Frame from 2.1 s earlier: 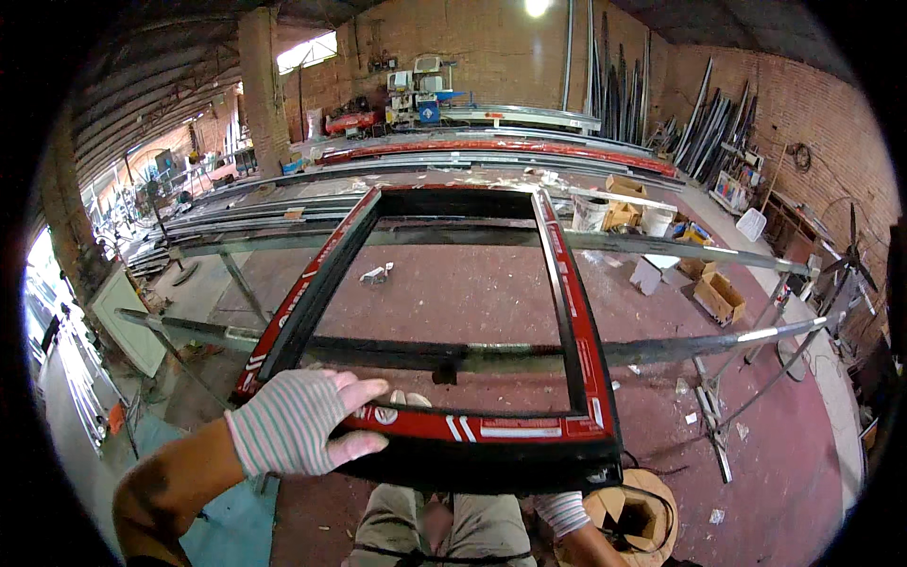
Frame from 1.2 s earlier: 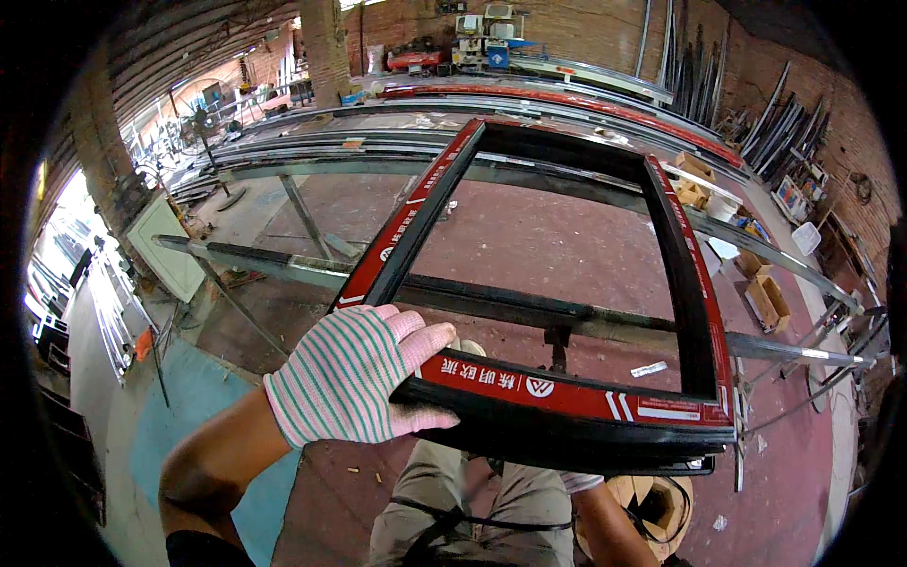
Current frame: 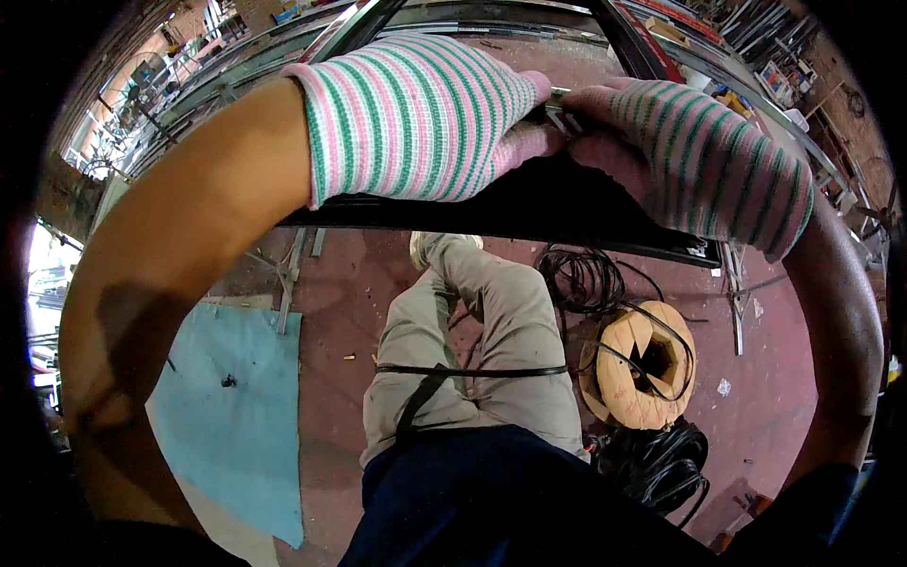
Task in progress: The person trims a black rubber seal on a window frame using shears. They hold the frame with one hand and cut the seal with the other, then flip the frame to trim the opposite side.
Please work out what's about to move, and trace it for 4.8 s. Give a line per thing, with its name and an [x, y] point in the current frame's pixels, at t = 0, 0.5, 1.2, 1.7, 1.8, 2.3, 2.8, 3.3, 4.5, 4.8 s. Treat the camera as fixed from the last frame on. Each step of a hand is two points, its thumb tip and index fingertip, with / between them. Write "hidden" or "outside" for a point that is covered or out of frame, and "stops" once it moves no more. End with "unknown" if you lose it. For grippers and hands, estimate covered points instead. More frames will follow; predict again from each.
black window frame with red tape: [496, 113] [502, 85] [520, 75] [548, 73] [547, 73] [530, 67] [524, 69] [495, 72] [459, 69] [463, 78]
left hand: [527, 131]/[518, 92] [489, 145]/[480, 106] [579, 162]/[548, 122] [563, 164]/[555, 116] [559, 164]/[559, 115] [527, 164]/[531, 123] [498, 165]/[510, 118] [490, 160]/[497, 111] [486, 148]/[484, 108] [495, 135]/[488, 108]
right hand: [588, 157]/[572, 130] [615, 158]/[585, 123] [661, 179]/[633, 127] [798, 179]/[773, 137] [820, 229]/[797, 187] [761, 317]/[741, 297] [751, 323]/[728, 309] [767, 326]/[739, 307] [542, 149]/[540, 133] [557, 155]/[519, 117]

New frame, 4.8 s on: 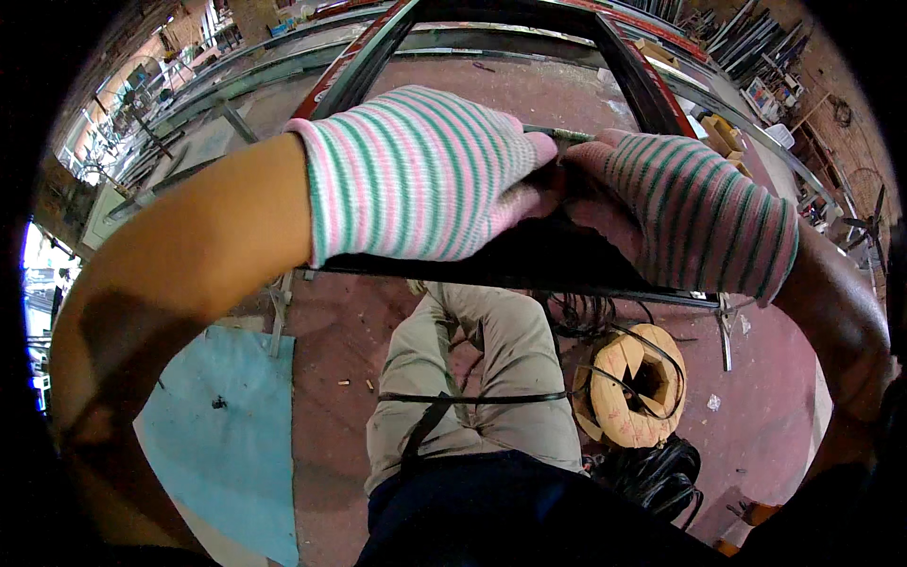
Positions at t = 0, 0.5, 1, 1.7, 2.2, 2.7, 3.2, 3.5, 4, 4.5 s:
black window frame with red tape: [503, 135] [545, 118] [548, 111] [541, 127] [514, 124] [537, 133] [531, 130] [531, 146] [462, 146] [435, 157]
left hand: [532, 196]/[520, 163] [506, 205]/[523, 152] [604, 226]/[590, 176] [365, 162]/[370, 142] [286, 135]/[281, 110] [411, 250]/[369, 173] [511, 359]/[469, 293] [461, 375]/[420, 339] [412, 369]/[379, 255] [361, 237]/[329, 155]
right hand: [594, 225]/[558, 182] [700, 243]/[686, 186] [732, 233]/[718, 200] [666, 145]/[640, 193] [607, 170]/[597, 169] [608, 166]/[592, 160] [600, 163]/[588, 146] [575, 191]/[567, 166] [586, 189]/[571, 166] [593, 190]/[578, 170]

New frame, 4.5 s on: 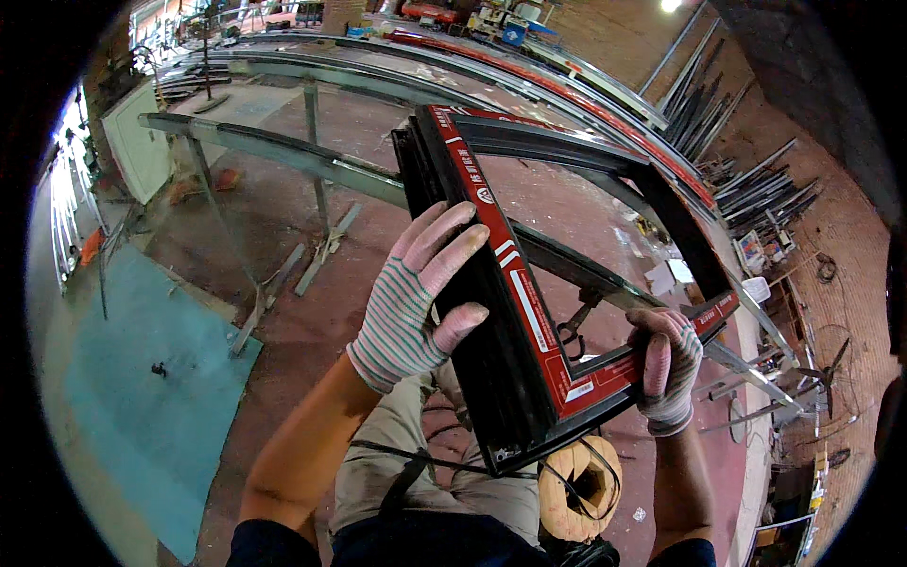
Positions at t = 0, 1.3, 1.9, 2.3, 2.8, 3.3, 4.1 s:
black window frame with red tape: [560, 276] [575, 270] [556, 274] [557, 279] [558, 278] [563, 282] [559, 297]
left hand: [486, 317]/[481, 231] [451, 131]/[425, 107] [525, 405]/[523, 297] [542, 433]/[530, 361] [536, 434]/[527, 373] [531, 428]/[530, 401] [392, 458]/[381, 432]
right hand: [649, 337]/[636, 317] [646, 336]/[635, 320] [640, 337]/[635, 317] [634, 331]/[634, 316] [636, 327]/[631, 312] [630, 328]/[633, 311] [493, 480]/[492, 454]

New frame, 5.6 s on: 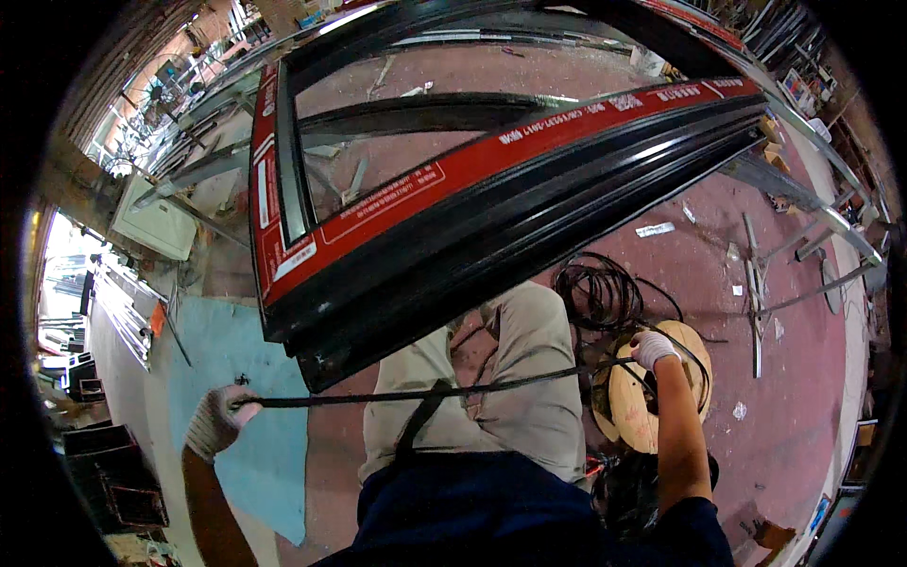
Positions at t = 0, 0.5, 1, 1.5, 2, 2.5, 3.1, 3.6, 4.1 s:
black rubber seal strip: [439, 393] [388, 395] [397, 384] [433, 388] [438, 387] [462, 383] [508, 422] [499, 387] [502, 372]
black shears: [475, 162] [475, 162] [475, 162] [511, 224] [545, 290] [563, 420] [629, 462] [582, 465] [605, 456]
left hand: [255, 409]/[251, 401] [181, 414]/[180, 412] [305, 431]/[304, 416] [378, 437]/[382, 416] [396, 433]/[396, 414] [474, 436]/[473, 419] [447, 451]/[445, 432] [479, 409]/[491, 390] [486, 400]/[494, 390]
right hand: [634, 353]/[634, 342] [647, 330]/[647, 325] [582, 176]/[564, 180] [530, 187]/[510, 192] [569, 245]/[538, 259] [533, 405]/[536, 383] [616, 419]/[631, 423] [575, 458]/[580, 441] [587, 444]/[584, 424]

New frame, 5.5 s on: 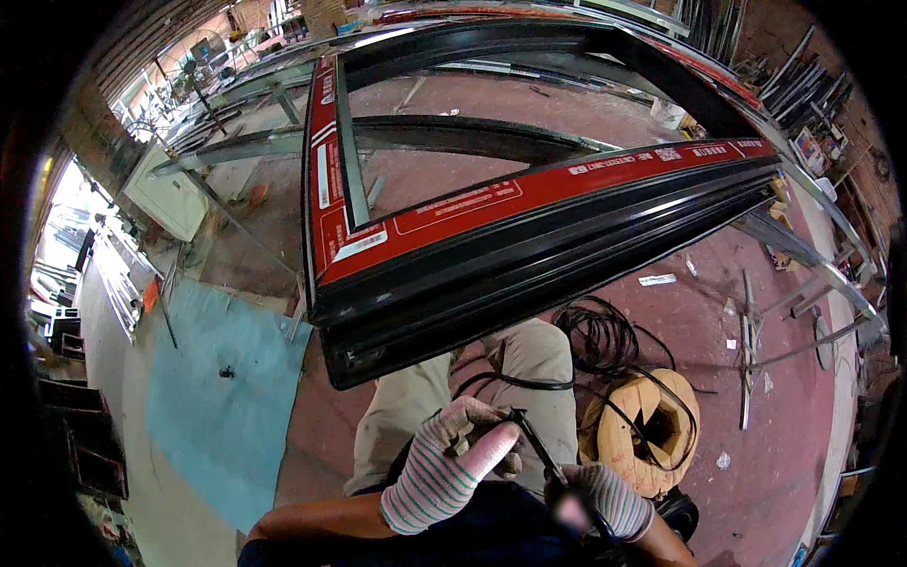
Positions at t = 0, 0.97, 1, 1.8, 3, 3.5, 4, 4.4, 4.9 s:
black rubber seal strip: [507, 414] [497, 426] [498, 426] [496, 428] [498, 434] stops
black shears: [556, 471] [557, 477] [559, 477] [550, 482] [556, 485] [548, 487] [547, 487] stops
left hand: [507, 430]/[503, 427] [499, 439]/[490, 440] [499, 439]/[490, 441] [497, 441]/[490, 442] stops
right hand: [552, 506]/[548, 496] [545, 522]/[551, 514] [546, 523]/[551, 516] [543, 515]/[545, 519] [544, 529]/[540, 530] [542, 523]/[537, 519] [538, 520]/[534, 516] [531, 522]/[531, 518] [528, 521]/[533, 523]

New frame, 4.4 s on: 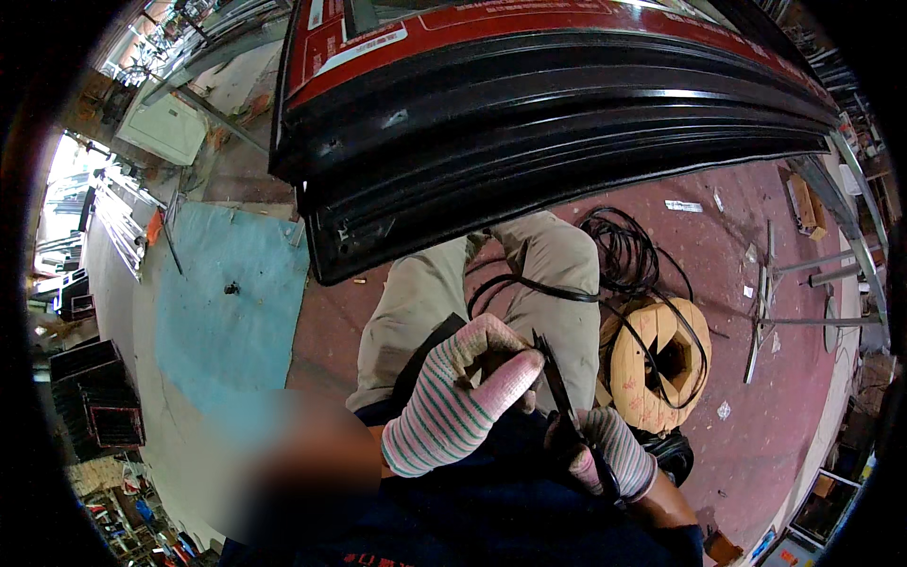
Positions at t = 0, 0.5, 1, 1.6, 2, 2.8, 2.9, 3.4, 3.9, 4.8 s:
right hand: [556, 458]/[552, 449] [552, 455]/[553, 454] [545, 453]/[545, 451] [550, 450]/[540, 444] [544, 448]/[543, 448] [554, 450]/[547, 447] [553, 449]/[547, 447] [544, 447]/[542, 451] [547, 451]/[541, 445] [566, 441]/[542, 439]

